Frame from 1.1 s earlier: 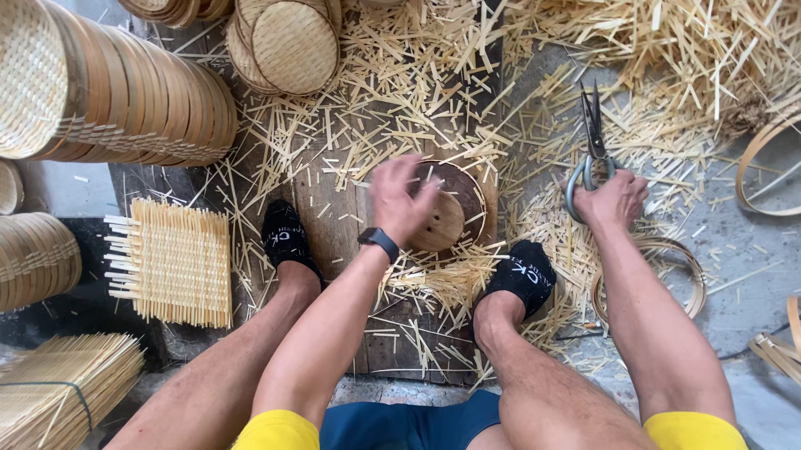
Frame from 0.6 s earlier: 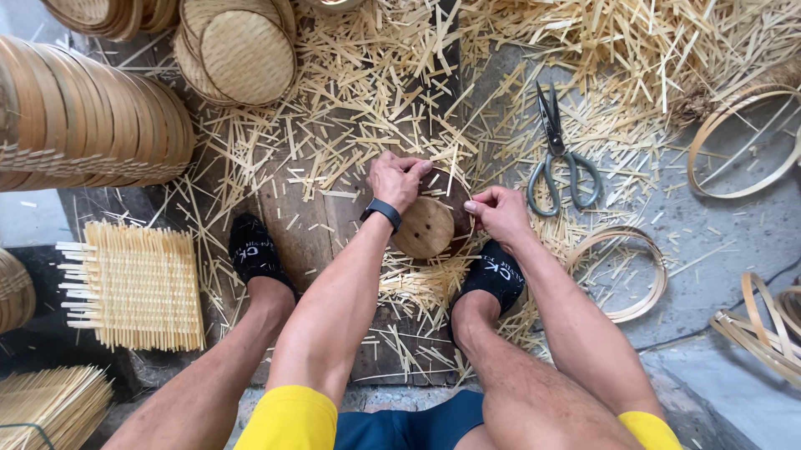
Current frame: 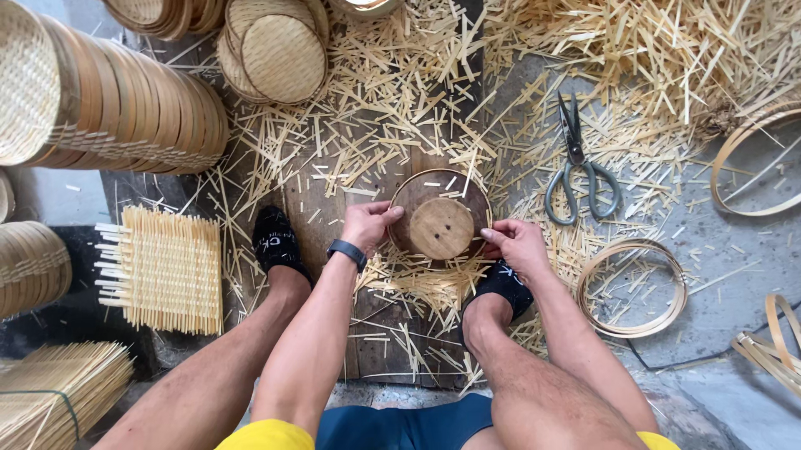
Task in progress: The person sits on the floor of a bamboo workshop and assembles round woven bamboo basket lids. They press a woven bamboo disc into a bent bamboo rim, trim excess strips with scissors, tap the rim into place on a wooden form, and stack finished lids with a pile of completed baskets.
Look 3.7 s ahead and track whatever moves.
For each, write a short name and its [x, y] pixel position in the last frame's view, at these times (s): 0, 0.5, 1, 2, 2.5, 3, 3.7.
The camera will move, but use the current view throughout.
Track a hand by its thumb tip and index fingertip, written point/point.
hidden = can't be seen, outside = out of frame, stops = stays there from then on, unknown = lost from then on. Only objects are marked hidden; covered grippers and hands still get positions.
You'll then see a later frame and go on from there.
round dark wooden form with knob: [439, 219] [440, 203] [433, 197] [522, 222] [508, 219] [500, 213] [442, 161]
round woven bamboo lid with rim: [439, 215] [440, 205] [432, 196] [416, 178] [404, 155] [13, 50] [34, 58]
left hand: [399, 209]/[392, 203] [406, 226]/[410, 229] [401, 226]/[385, 198] [373, 206]/[379, 201] [369, 209]/[385, 194] [37, 88]/[47, 79] [224, 207]/[182, 188]
right hand: [483, 233]/[486, 229] [477, 235]/[478, 233] [477, 223]/[481, 218] [573, 230]/[532, 205] [558, 226]/[523, 196] [541, 211]/[516, 194] [469, 173]/[469, 152]

